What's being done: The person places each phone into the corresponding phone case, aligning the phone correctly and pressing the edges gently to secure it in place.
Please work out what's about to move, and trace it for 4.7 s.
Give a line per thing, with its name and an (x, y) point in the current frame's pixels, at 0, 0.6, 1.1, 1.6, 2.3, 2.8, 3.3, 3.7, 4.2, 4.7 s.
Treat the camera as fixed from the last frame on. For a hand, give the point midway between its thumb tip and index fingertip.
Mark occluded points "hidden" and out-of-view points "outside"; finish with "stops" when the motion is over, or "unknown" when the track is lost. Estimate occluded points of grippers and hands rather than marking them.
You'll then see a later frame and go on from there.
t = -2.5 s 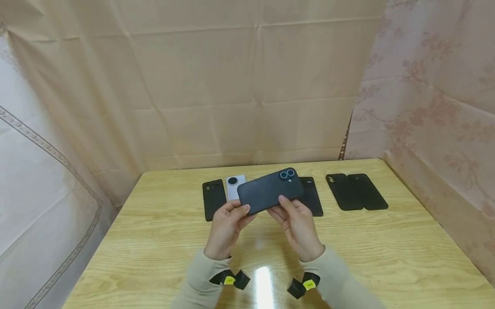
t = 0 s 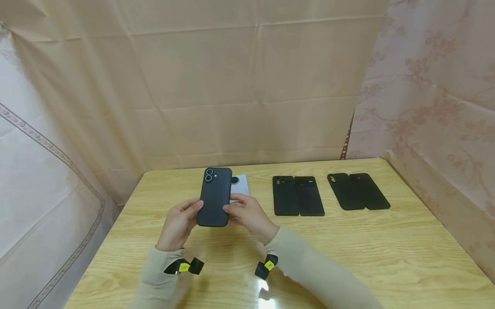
black cased phone with two camera lenses: (214, 197) (188, 197) (179, 199) (183, 200) stops
left hand: (206, 201) (179, 200) (171, 203) (175, 202) (176, 201) (175, 203) (176, 199) (189, 192) (208, 198) (211, 196)
right hand: (224, 202) (202, 202) (192, 209) (191, 213) (192, 215) (191, 214) (201, 206) (225, 189) (246, 184) (247, 185)

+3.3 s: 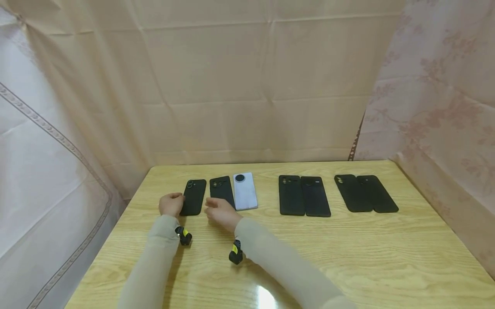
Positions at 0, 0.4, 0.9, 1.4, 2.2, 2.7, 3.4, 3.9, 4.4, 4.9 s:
black phone case with round camera cutout: (222, 193) (222, 193) (223, 196) (224, 196) (224, 198) (225, 203) (229, 217) (231, 226) (237, 237) (246, 245)
white phone with round camera: (245, 191) (245, 191) (245, 192) (245, 192) (247, 194) (248, 200) (253, 213) (258, 224) (265, 236) (275, 245)
left hand: (183, 195) (195, 189) (214, 195) (217, 194) (215, 196) (216, 201) (218, 213) (222, 221) (229, 230) (237, 238)
right hand: (207, 203) (232, 187) (252, 182) (253, 184) (255, 187) (256, 195) (263, 208) (271, 217) (281, 227) (293, 233)

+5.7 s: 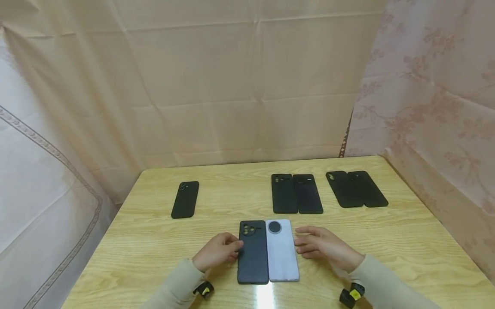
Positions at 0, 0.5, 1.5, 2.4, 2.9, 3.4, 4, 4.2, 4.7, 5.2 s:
black phone case with round camera cutout: (253, 251) (254, 251) (254, 250) (254, 250) (254, 250) (254, 250) (256, 250) (256, 249) (253, 242) (246, 222)
white phone with round camera: (282, 250) (283, 250) (283, 250) (283, 250) (283, 248) (283, 248) (283, 247) (283, 247) (285, 244) (287, 223)
left hand: (242, 243) (241, 240) (243, 242) (243, 242) (244, 242) (244, 242) (245, 241) (245, 239) (241, 230) (234, 211)
right hand: (298, 235) (300, 231) (299, 235) (300, 233) (297, 230) (292, 232) (290, 233) (290, 234) (291, 231) (293, 212)

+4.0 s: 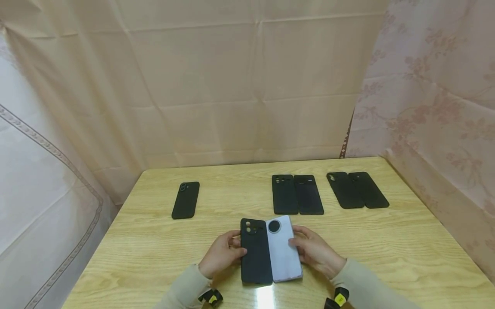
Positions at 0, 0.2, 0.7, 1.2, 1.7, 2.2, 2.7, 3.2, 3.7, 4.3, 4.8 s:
black phone case with round camera cutout: (256, 251) (256, 250) (253, 243) (247, 222) (250, 207) (259, 200) (267, 202) (271, 205) stops
white phone with round camera: (284, 248) (284, 248) (285, 245) (287, 223) (280, 210) (281, 207) (286, 218) hidden hidden hidden hidden
left hand: (245, 242) (246, 240) (242, 231) (235, 212) (235, 197) (244, 190) (252, 191) (256, 193) stops
right hand: (291, 234) (291, 234) (292, 232) (294, 212) (284, 197) (280, 192) (281, 190) (278, 193) stops

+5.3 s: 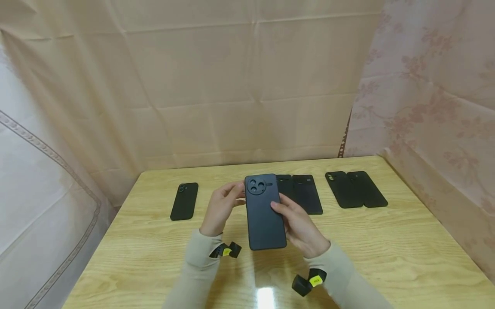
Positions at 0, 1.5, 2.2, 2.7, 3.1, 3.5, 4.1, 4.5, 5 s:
black phone case with round camera cutout: (265, 211) (265, 212) (275, 202) (279, 199) (280, 198) (280, 199) (282, 197) (281, 194) (274, 192)
left hand: (247, 183) (249, 187) (262, 211) (267, 223) (270, 225) (269, 227) (271, 219) (274, 214) (264, 210)
right hand: (271, 197) (270, 198) (282, 188) (287, 186) stops

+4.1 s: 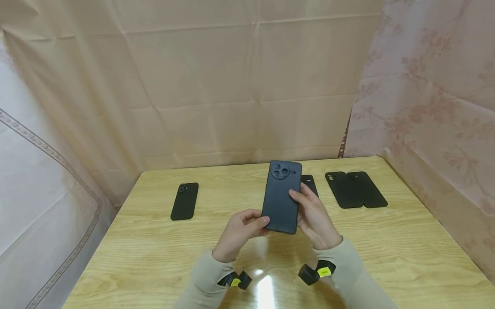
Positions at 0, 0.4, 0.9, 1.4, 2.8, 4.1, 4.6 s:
black phone case with round camera cutout: (282, 197) (280, 194) (274, 192) (269, 196) (274, 197) stops
left hand: (271, 219) (274, 214) (264, 210) (255, 209) (242, 200) (247, 210) (246, 209)

